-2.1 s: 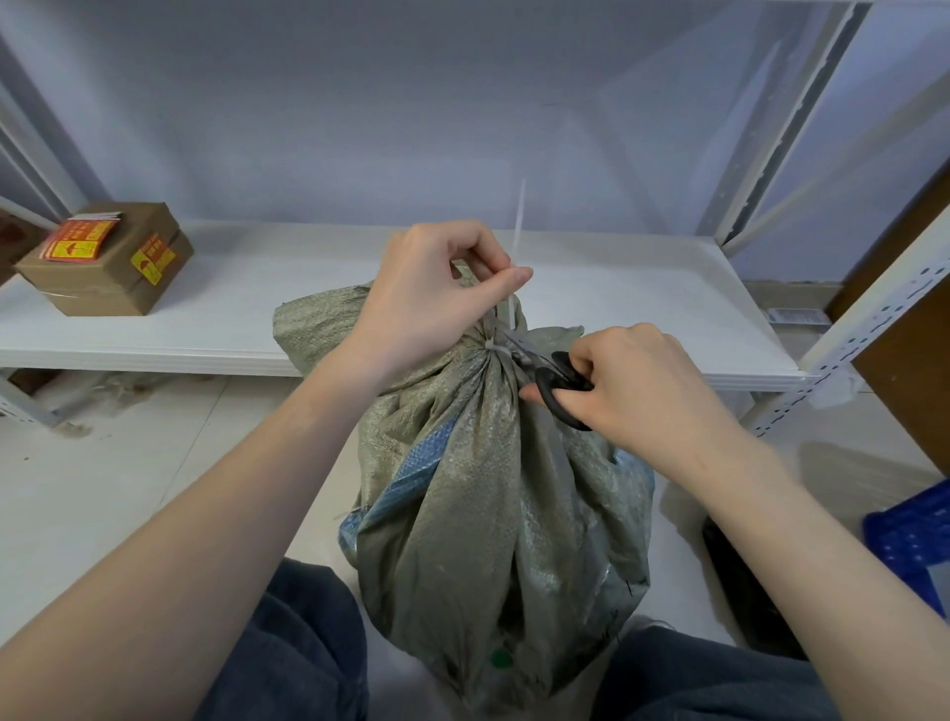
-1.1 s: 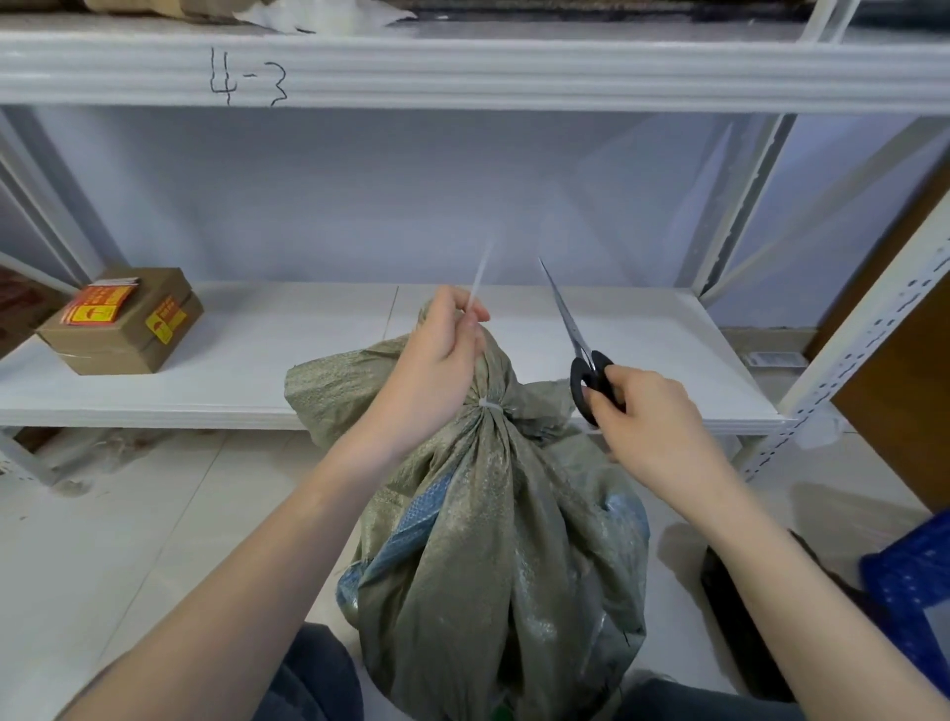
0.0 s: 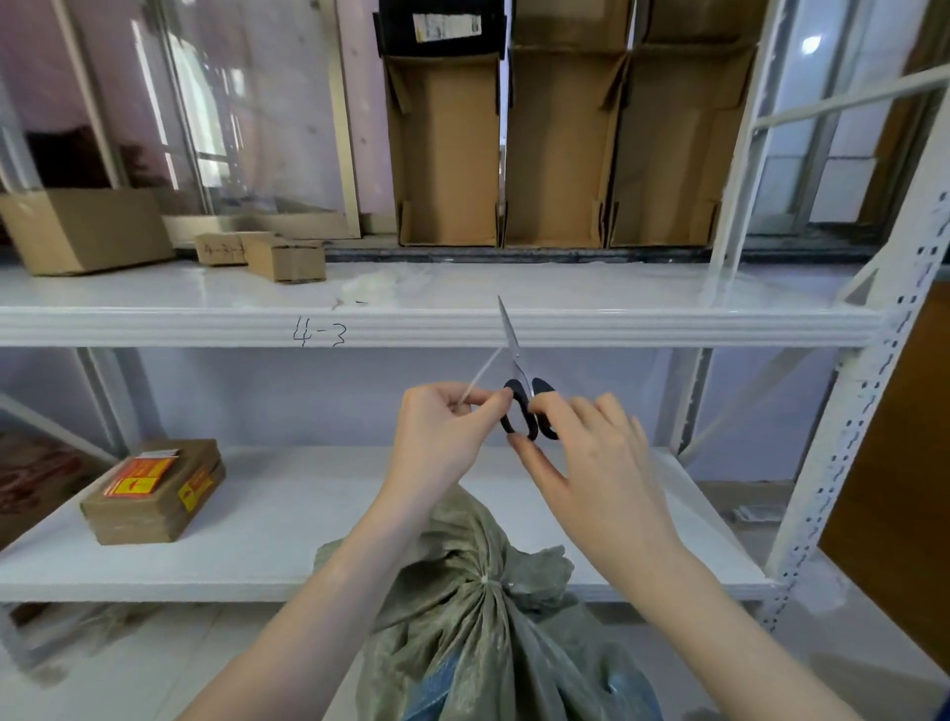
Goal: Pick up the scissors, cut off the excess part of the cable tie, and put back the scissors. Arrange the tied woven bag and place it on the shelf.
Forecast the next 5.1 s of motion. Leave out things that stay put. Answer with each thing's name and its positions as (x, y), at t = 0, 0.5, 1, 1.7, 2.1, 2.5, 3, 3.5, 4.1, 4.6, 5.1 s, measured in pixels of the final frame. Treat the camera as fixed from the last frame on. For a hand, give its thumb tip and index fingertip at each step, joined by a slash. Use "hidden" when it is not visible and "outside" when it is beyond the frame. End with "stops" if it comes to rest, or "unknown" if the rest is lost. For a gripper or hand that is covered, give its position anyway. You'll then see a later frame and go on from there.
black-handled scissors: (521, 378) (509, 310) (506, 287) (491, 299) (501, 302) stops
white cable tie tail: (478, 378) (472, 319) (431, 283) (444, 312) (490, 339) (613, 459) (754, 590) outside hidden hidden hidden
left hand: (512, 385)/(509, 412) (498, 321)/(482, 371) (412, 300)/(427, 282) (429, 318)/(438, 316) (473, 342)/(478, 345) (590, 457)/(594, 467) (755, 597)/(765, 568) outside/(802, 678) outside (776, 694)/(789, 639) (682, 563)/(693, 501)
right hand: (516, 431)/(532, 424) (518, 366)/(516, 363) (516, 297)/(515, 301) (489, 295)/(499, 288) (526, 337)/(516, 309) (633, 454)/(641, 456) (793, 602)/(791, 609) outside outside (842, 704)/(855, 673) (751, 553)/(760, 513)

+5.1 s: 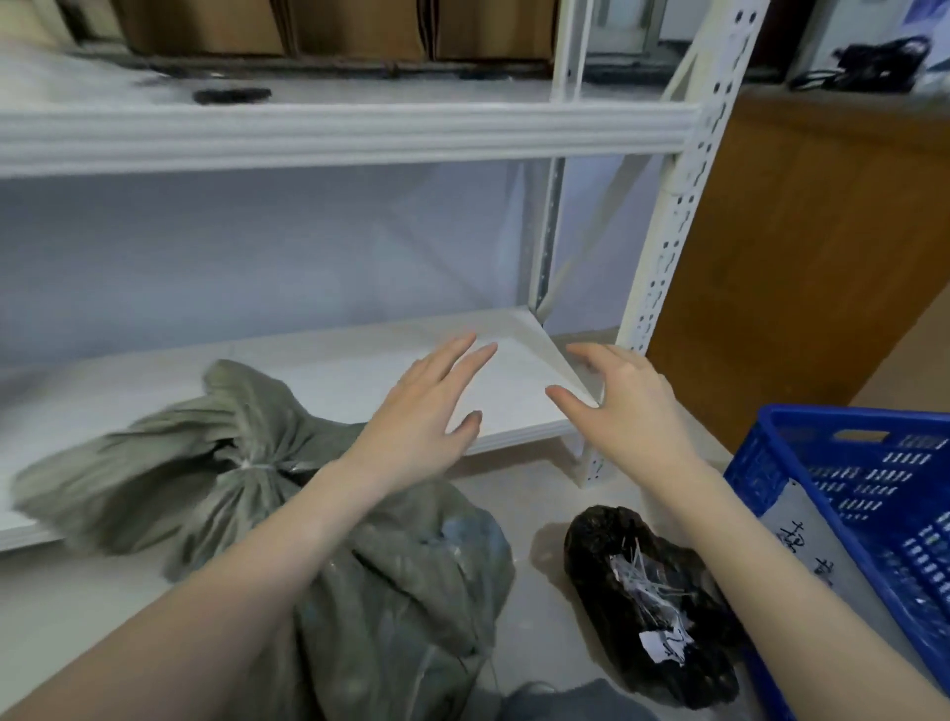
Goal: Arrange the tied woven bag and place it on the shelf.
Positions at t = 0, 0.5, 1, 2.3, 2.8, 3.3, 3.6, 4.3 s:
tied green woven bag: (334, 580) (334, 580) (342, 595) (337, 553) (316, 440) (301, 406) (313, 375) (338, 358)
left hand: (480, 404)/(492, 336) (227, 413)/(221, 327) (218, 549)/(218, 468) (238, 430)/(258, 399) (195, 268)/(205, 261) (126, 177)/(159, 157) (118, 191)/(77, 176) (135, 348)/(68, 248)
right hand: (546, 381)/(563, 339) (314, 381)/(340, 327) (213, 542)/(280, 452) (248, 482)/(252, 354) (221, 576)/(224, 385) (183, 486)/(145, 303) (208, 465)/(170, 343) (218, 418)/(189, 327)

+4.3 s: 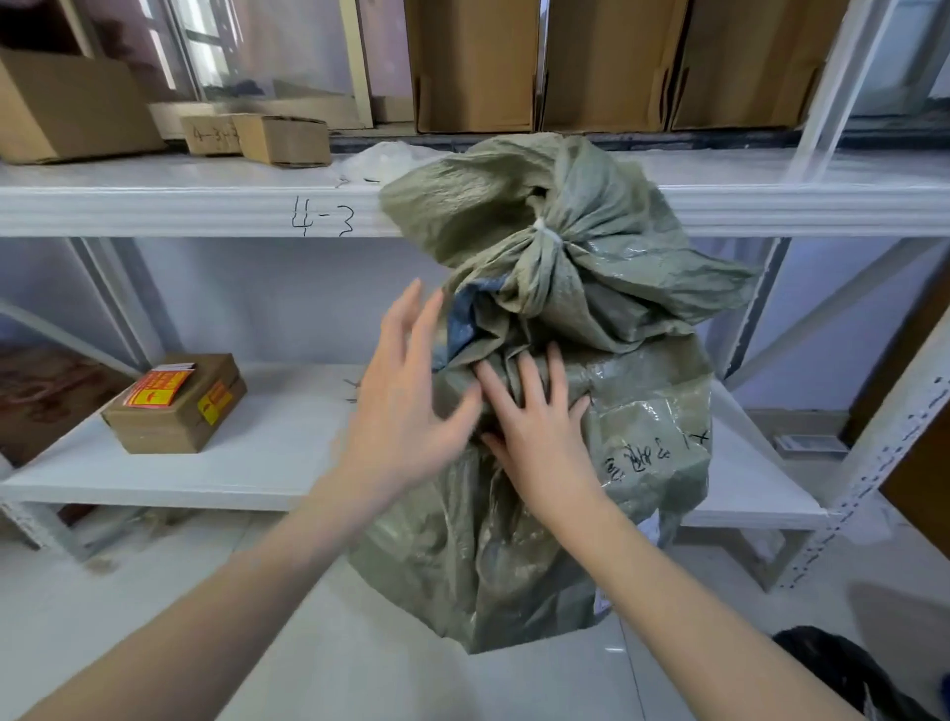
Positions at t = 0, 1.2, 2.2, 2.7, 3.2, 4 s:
tied green woven bag: (542, 401) (542, 375) (539, 377) (548, 361) (552, 346) (557, 334)
left hand: (482, 387)/(445, 301) (505, 458)/(496, 385) (490, 450)/(490, 373) (476, 438)/(464, 390) (497, 430)/(532, 367) (536, 423)/(544, 349)
right hand: (488, 450)/(485, 368) (593, 509)/(543, 410) (574, 405)/(629, 357) (562, 419)/(599, 356) (582, 400)/(621, 356) (580, 416)/(604, 350)

